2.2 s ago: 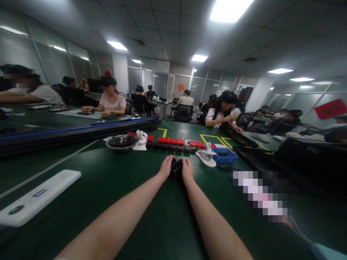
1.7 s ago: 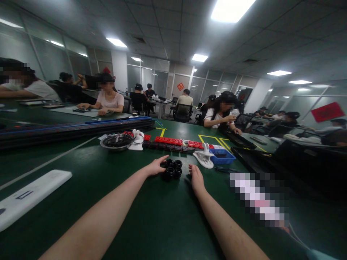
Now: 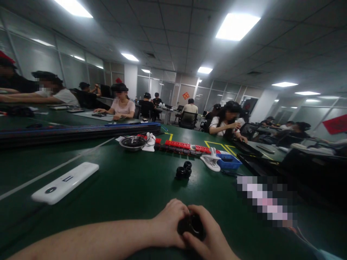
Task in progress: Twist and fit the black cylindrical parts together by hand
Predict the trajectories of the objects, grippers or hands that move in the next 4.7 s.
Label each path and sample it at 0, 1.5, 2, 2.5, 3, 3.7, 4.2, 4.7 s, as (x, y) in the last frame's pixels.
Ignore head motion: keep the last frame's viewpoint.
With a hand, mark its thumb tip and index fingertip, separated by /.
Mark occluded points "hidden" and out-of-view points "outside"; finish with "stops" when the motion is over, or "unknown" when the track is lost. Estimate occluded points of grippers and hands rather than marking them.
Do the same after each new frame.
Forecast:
black cylindrical threaded body: (185, 226) (185, 227) (187, 220) (187, 220) (185, 222) (185, 221) stops
black ring nut: (196, 225) (198, 231) (202, 222) (210, 207) (195, 220) stops
left hand: (189, 248)/(191, 222) (190, 247)/(193, 226) (189, 238)/(189, 219) (190, 236)/(190, 217) (189, 238)/(191, 218) (188, 238)/(191, 219) (185, 234)/(189, 218) (188, 235)/(191, 218)
right hand: (189, 235)/(185, 212) (194, 229)/(187, 213) (192, 228)/(196, 206) (212, 195)/(206, 194) (196, 230)/(194, 210) (190, 228)/(193, 200) (190, 226)/(192, 201) (190, 229)/(193, 201)

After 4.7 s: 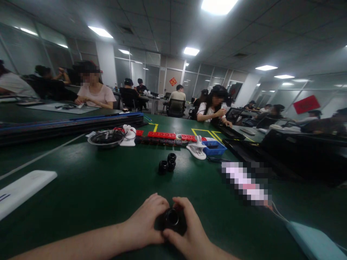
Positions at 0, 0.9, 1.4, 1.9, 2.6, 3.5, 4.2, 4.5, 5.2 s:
black cylindrical threaded body: (164, 220) (164, 218) (162, 217) (163, 218) (162, 216) (165, 210) (164, 213) stops
black ring nut: (175, 220) (176, 214) (173, 216) (172, 218) (171, 215) (174, 209) (174, 211) stops
left hand: (168, 238)/(171, 218) (169, 231)/(169, 216) (167, 238)/(168, 217) (169, 242)/(168, 217) (169, 235)/(166, 214) (169, 226)/(170, 206) (168, 228)/(172, 209) stops
right hand: (168, 233)/(172, 200) (172, 219)/(173, 199) (170, 223)/(171, 197) (170, 221)/(179, 192) (169, 222)/(176, 194) (169, 219)/(172, 189) (170, 220)/(172, 192) (171, 223)/(173, 191) (170, 221)/(172, 193)

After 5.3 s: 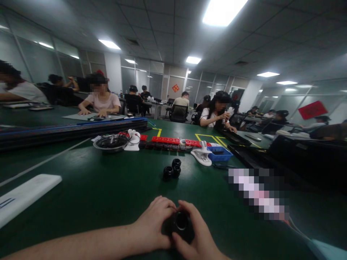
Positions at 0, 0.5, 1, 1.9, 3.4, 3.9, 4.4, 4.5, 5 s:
right hand: (180, 233)/(179, 203) (179, 234)/(178, 203) (178, 232)/(181, 200) (180, 239)/(178, 203) (178, 240)/(179, 202) (177, 241)/(179, 203) (175, 242)/(177, 203) (176, 239)/(176, 206) (176, 238)/(178, 204)

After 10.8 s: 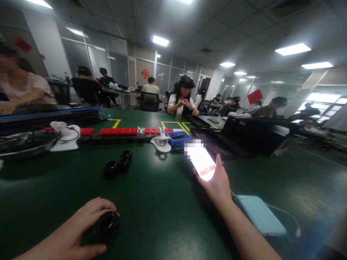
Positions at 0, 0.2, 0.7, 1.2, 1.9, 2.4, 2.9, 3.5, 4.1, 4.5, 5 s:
black cylindrical threaded body: hidden (97, 230) (98, 229) (97, 230) (98, 230) (99, 229) (98, 228) (96, 225) (98, 223) stops
black ring nut: hidden (108, 223) (109, 223) (109, 222) (109, 223) (109, 223) (109, 220) (109, 217) (97, 224) (100, 222) (101, 223)
smartphone with lit screen: (202, 161) (202, 163) (204, 165) (202, 169) (200, 169) (205, 170) stops
right hand: (200, 173)/(219, 154) (200, 174)/(219, 156) (201, 170)/(223, 159) (207, 165)/(225, 153) (196, 156)/(191, 151) (218, 168)/(221, 162) (219, 165)/(222, 158) (77, 250)/(98, 204) (93, 229)/(97, 197) (95, 234)/(97, 200) (98, 228)/(102, 194)

